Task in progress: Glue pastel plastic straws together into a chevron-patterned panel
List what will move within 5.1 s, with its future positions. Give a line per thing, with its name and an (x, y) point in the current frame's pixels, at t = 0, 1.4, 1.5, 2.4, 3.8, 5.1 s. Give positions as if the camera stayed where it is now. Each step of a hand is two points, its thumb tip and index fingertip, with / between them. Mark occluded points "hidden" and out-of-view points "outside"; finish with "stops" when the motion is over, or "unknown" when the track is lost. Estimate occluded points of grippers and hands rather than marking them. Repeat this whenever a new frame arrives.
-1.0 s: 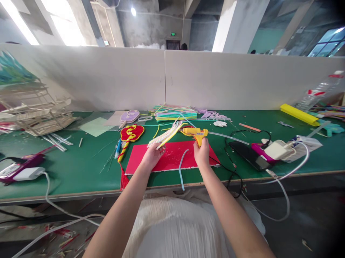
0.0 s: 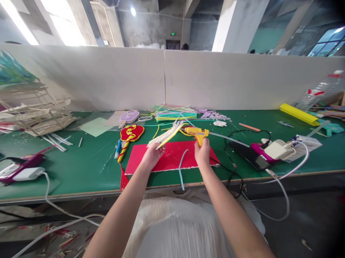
pastel chevron straw panel: (165, 136) (164, 142) (168, 146) (168, 148) stops
yellow hot glue gun: (198, 134) (211, 138) (208, 140) stops
light blue straw: (180, 168) (180, 168) (180, 168) (171, 153) (167, 162) (165, 161)
left hand: (161, 144)/(160, 142) (155, 149)/(156, 145) (158, 152)/(158, 147) (154, 147)/(154, 145) (162, 165)/(163, 165) (165, 178)/(162, 164)
right hand: (198, 142)/(198, 139) (205, 142)/(212, 142) (206, 143)/(211, 143) (189, 147)/(187, 148) (174, 162)/(173, 162) (173, 161)/(172, 163)

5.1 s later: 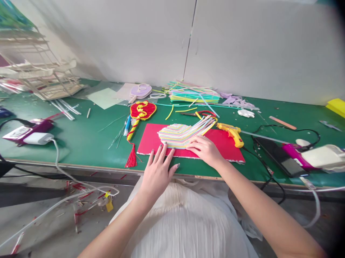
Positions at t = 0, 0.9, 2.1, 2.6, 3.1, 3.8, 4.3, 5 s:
light blue straw: (181, 148) (186, 148) (189, 146) (190, 145) (190, 146) (190, 145) (191, 144) (187, 148)
left hand: (177, 165)/(175, 149) (187, 167)/(185, 151) (186, 145)/(187, 145) (187, 146)/(187, 146) (187, 146)/(187, 146) (187, 145)/(187, 145) (187, 146)/(188, 146) (175, 133)/(178, 136)
right hand: (188, 148)/(186, 150) (199, 149)/(192, 147) (198, 141)/(196, 141) (198, 141)/(196, 139) (199, 140)/(198, 138) (202, 136)/(201, 133) (199, 140)/(198, 138) (203, 135)/(203, 134)

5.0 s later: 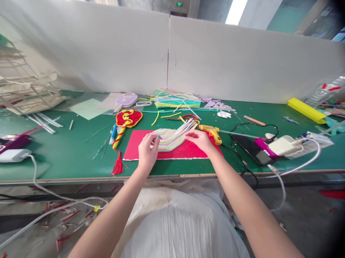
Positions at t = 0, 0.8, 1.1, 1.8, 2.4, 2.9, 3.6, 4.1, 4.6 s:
yellow hot glue gun: (212, 132) (212, 132) (212, 132) (210, 130) (215, 119) (211, 124) stops
light blue straw: (172, 150) (159, 153) (157, 153) (170, 151) (170, 151) (169, 151) (168, 152) (169, 155) (168, 156)
left hand: (158, 138)/(161, 141) (151, 151)/(153, 150) (151, 151)/(152, 150) (156, 143)/(159, 141) (167, 146)/(168, 141) (149, 136)/(155, 136) (147, 136)/(153, 137) (150, 142)/(152, 142) (147, 150)/(148, 149)
right hand: (185, 137)/(185, 137) (159, 153)/(160, 151) (156, 152)/(158, 150) (210, 134)/(213, 131) (216, 127)/(219, 127) (196, 132)/(195, 131) (193, 135)/(190, 136) (187, 149)/(183, 149) (183, 150)/(183, 150)

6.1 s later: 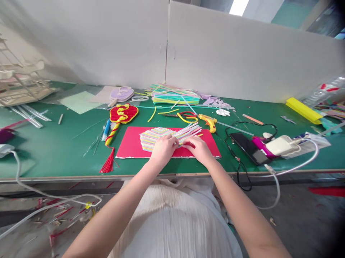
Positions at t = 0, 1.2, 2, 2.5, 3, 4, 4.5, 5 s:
right hand: (183, 145)/(182, 145) (185, 143)/(183, 143) (184, 143)/(184, 144) (183, 145)/(182, 144) (182, 145)/(181, 145) (188, 137)/(189, 138) (190, 134)/(190, 138) (180, 138)/(178, 142)

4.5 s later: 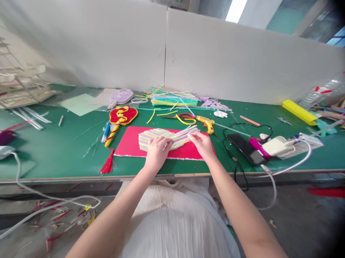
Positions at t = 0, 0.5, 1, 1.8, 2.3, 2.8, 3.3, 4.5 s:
left hand: (171, 142)/(172, 142) (174, 143)/(174, 145) (176, 143)/(175, 147) (175, 143)/(175, 147) (168, 139)/(170, 141) (120, 132)/(124, 135) (130, 137)/(131, 143) (130, 138)/(130, 143)
right hand: (188, 135)/(188, 139) (178, 139)/(176, 143) (179, 140)/(178, 144) (180, 140)/(178, 144) (185, 135)/(182, 139) (209, 134)/(207, 139) (207, 137)/(208, 139) (180, 151)/(177, 140)

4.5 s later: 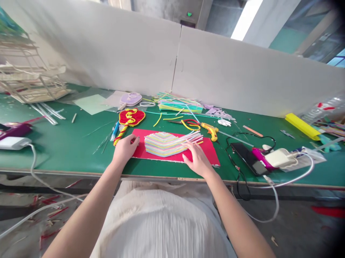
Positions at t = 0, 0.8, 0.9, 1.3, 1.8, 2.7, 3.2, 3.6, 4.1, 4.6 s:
pale pink straw: hidden hidden hidden hidden hidden hidden (180, 97) (159, 111) (175, 143) (172, 151)
left hand: (138, 139)/(137, 144) (139, 139)/(137, 144) (138, 139)/(137, 144) (138, 139)/(137, 144) (138, 139)/(136, 144) (137, 143)/(135, 146) (137, 141)/(137, 145) (159, 128)/(160, 124) (155, 140)/(156, 143) (158, 149)/(156, 148)
right hand: (185, 155)/(183, 144) (186, 155)/(183, 145) (187, 155)/(184, 145) (186, 155)/(183, 145) (187, 152)/(184, 143) (192, 104)/(190, 105) (190, 99)/(188, 100) (186, 114)/(183, 114) (196, 141)/(192, 140) (184, 153)/(180, 147)

